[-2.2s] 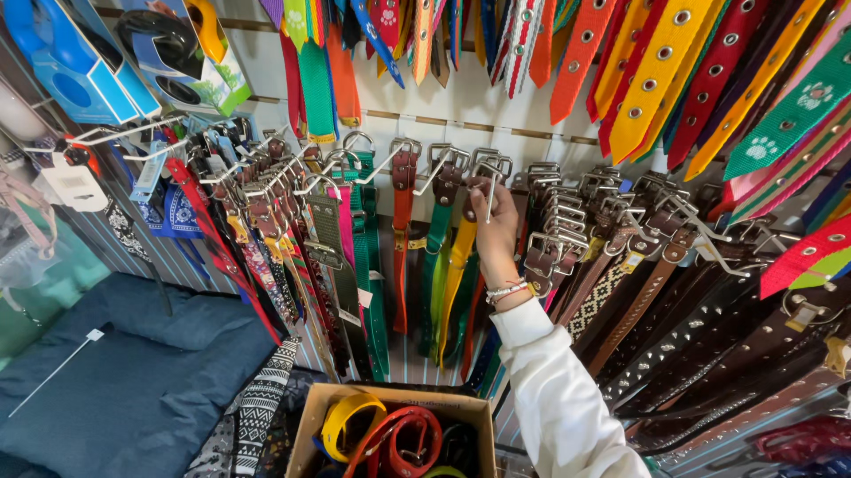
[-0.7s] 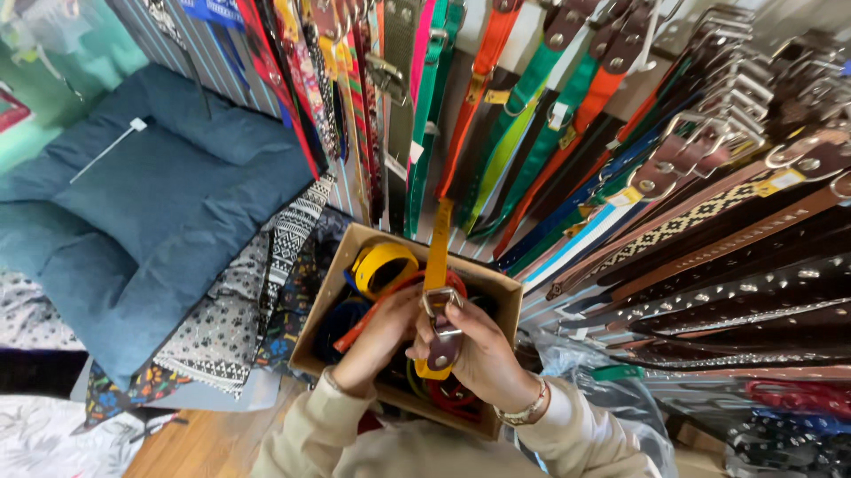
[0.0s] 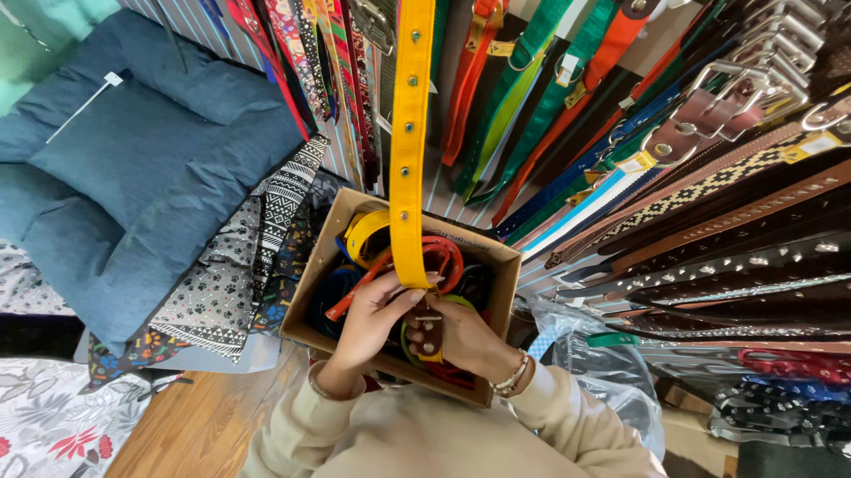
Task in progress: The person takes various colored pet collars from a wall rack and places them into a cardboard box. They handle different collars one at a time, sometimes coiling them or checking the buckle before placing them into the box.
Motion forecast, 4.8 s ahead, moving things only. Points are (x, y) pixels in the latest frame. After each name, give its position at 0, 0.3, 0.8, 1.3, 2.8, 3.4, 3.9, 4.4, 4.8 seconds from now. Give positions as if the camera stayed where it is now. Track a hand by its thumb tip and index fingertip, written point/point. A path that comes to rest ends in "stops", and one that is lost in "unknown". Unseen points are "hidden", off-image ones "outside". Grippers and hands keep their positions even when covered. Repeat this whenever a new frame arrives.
yellow collar with brown buckle end: (407, 199) (343, 222) (392, 312) (414, 306) (438, 330) (435, 331) (411, 343) (402, 320) (418, 348)
left hand: (422, 294)/(432, 280) (409, 307)/(416, 292) (387, 335)/(407, 312) (388, 323)/(391, 324) (453, 360)/(433, 294) (369, 329)/(364, 286) (363, 313)/(364, 288) (395, 322)/(395, 304) (391, 321)/(392, 307)
right hand: (429, 296)/(426, 316) (426, 312)/(418, 318) (454, 286)/(432, 278) (521, 277)/(486, 243) (452, 302)/(447, 309) (459, 383)/(459, 374) (436, 374)/(431, 374) (424, 365)/(423, 347) (520, 115)/(528, 82)

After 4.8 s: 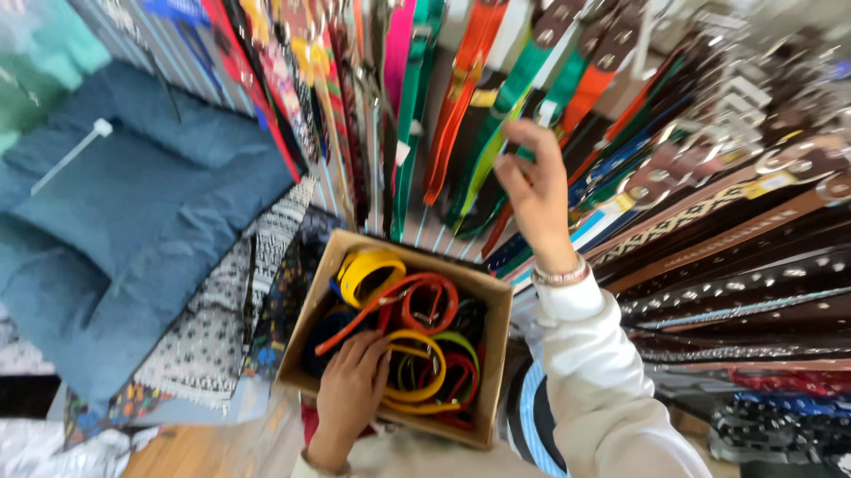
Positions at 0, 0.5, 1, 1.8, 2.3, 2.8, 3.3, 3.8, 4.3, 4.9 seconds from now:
dark green collar with brown buckle end: (503, 113) (499, 105) (491, 83) (453, 233) (428, 277) (431, 268) (381, 379) (396, 352) (447, 341) (428, 387)
left hand: (387, 362)/(388, 348) (391, 343)/(390, 334) (390, 338)/(386, 329) (394, 344)/(394, 336) (416, 316)/(433, 318) (439, 320)/(444, 315) (424, 353)/(424, 340) (397, 362)/(405, 332) (356, 344)/(404, 361) (394, 333)/(401, 335)
right hand: (503, 162)/(509, 133) (545, 20)/outside outside (480, 134)/(441, 143) (450, 321)/(426, 341) (445, 359)/(433, 390) (448, 321)/(439, 327) (477, 307)/(444, 303) (507, 319)/(506, 340) (447, 377)/(475, 416)

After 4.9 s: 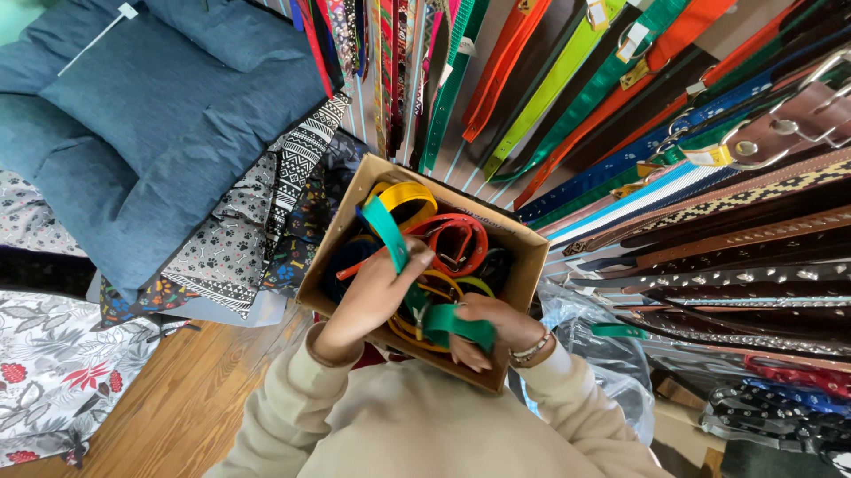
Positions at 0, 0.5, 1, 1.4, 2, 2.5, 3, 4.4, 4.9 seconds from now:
dark green collar with brown buckle end: (445, 316) (477, 303) (485, 277) (492, 262) (498, 263) (491, 258) (506, 268) stops
lime green collar with brown buckle end: (552, 82) (552, 82) (552, 82) (552, 82) (552, 82) (552, 82) (552, 82) (584, 41) (603, 33)
left hand: (418, 258)/(423, 262) (457, 322)/(468, 289) (440, 262)/(444, 255) (445, 279)/(458, 263) (446, 297)/(457, 262) (479, 338)/(476, 270) (469, 336)/(458, 279) (444, 280)/(448, 279) (452, 302)/(448, 286)
right hand: (467, 309)/(490, 350) (449, 324)/(473, 350) (452, 316)/(482, 325) (463, 283)/(485, 286) (471, 280)/(489, 257) (485, 290)/(496, 240) (503, 207)/(510, 173) outside outside

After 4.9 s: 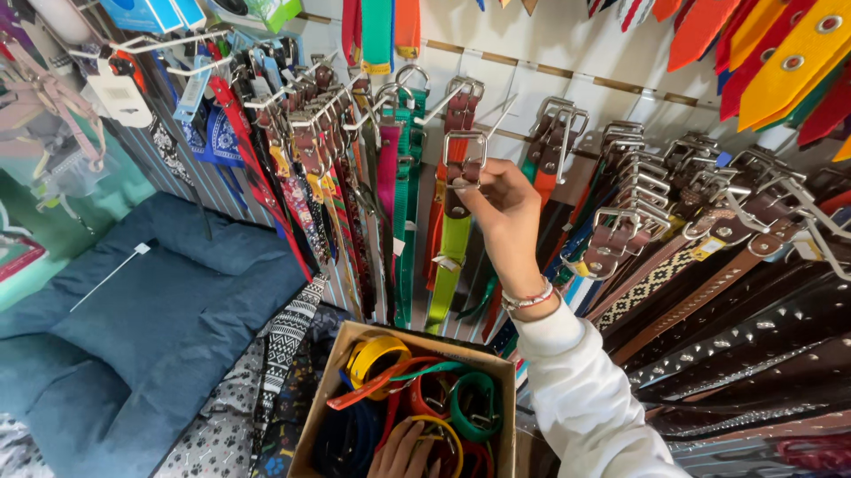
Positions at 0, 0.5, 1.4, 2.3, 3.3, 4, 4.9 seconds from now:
lime green collar with brown buckle end: (453, 246) (449, 330) (435, 385) (409, 379) (427, 427) (447, 456) outside
left hand: (441, 456)/(435, 439) (427, 451)/(434, 437) (436, 391)/(436, 378) (417, 399)/(417, 385) (408, 455)/(431, 430) (361, 430)/(396, 449) (443, 460)/(447, 429)
right hand: (462, 185)/(473, 170) (462, 275)/(458, 252) (461, 466)/(441, 449) (445, 444)/(435, 475) (496, 389)/(480, 388) (504, 400)/(481, 430) (450, 455)/(436, 460)

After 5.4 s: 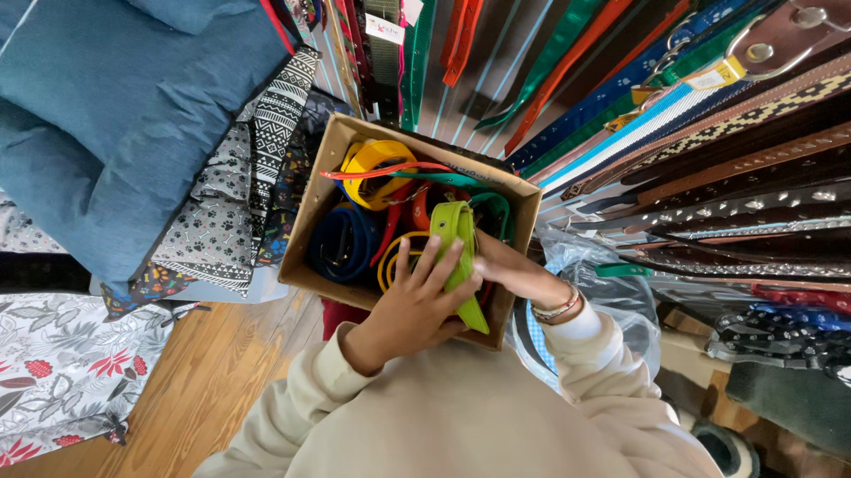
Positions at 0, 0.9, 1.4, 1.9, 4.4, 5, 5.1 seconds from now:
lime green collar with brown buckle end: (456, 259) (456, 290) (470, 290) (459, 304) stops
orange collar with brown buckle end: (461, 37) (461, 37) (461, 37) (461, 37) (436, 51) (427, 177) (429, 179)
left hand: (462, 325)/(485, 270) (412, 275)/(417, 237) (446, 319)/(463, 267) (436, 313)/(446, 266) (413, 245)/(431, 243) (428, 176)/(439, 183) (432, 176)/(442, 172)
right hand: (477, 251)/(467, 225) (475, 339)/(452, 311) (467, 322)/(457, 314) (456, 285)/(451, 268) outside (470, 234)/(436, 222) (465, 236)/(432, 237)

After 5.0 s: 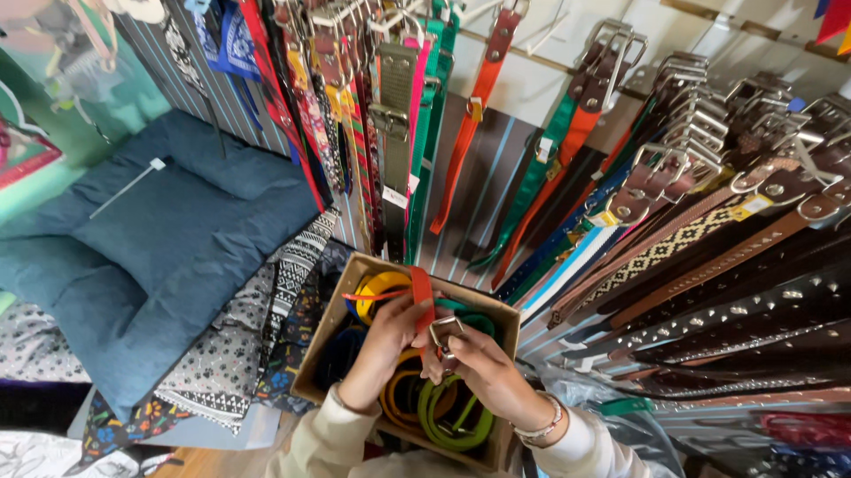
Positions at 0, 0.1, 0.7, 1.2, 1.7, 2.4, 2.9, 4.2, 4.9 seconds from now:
orange collar with brown buckle end: (424, 305) (426, 308) (402, 263) (436, 359) (453, 347) (395, 374) (365, 373) (352, 363) (346, 358)
left hand: (425, 304)/(434, 310) (428, 304)/(436, 301) (453, 339)/(457, 334) (407, 358)/(456, 353) (401, 360)/(413, 362) (354, 365)/(378, 334) (335, 425)/(329, 375) (372, 387)/(337, 398) (371, 360)/(360, 351)
right hand: (457, 343)/(431, 335) (454, 348)/(428, 351) (462, 325)/(459, 334) (483, 292)/(469, 292) (501, 304)/(472, 343) (378, 392)/(397, 393) (358, 413)/(370, 383) (360, 387)/(340, 355) (514, 191)/(528, 157)

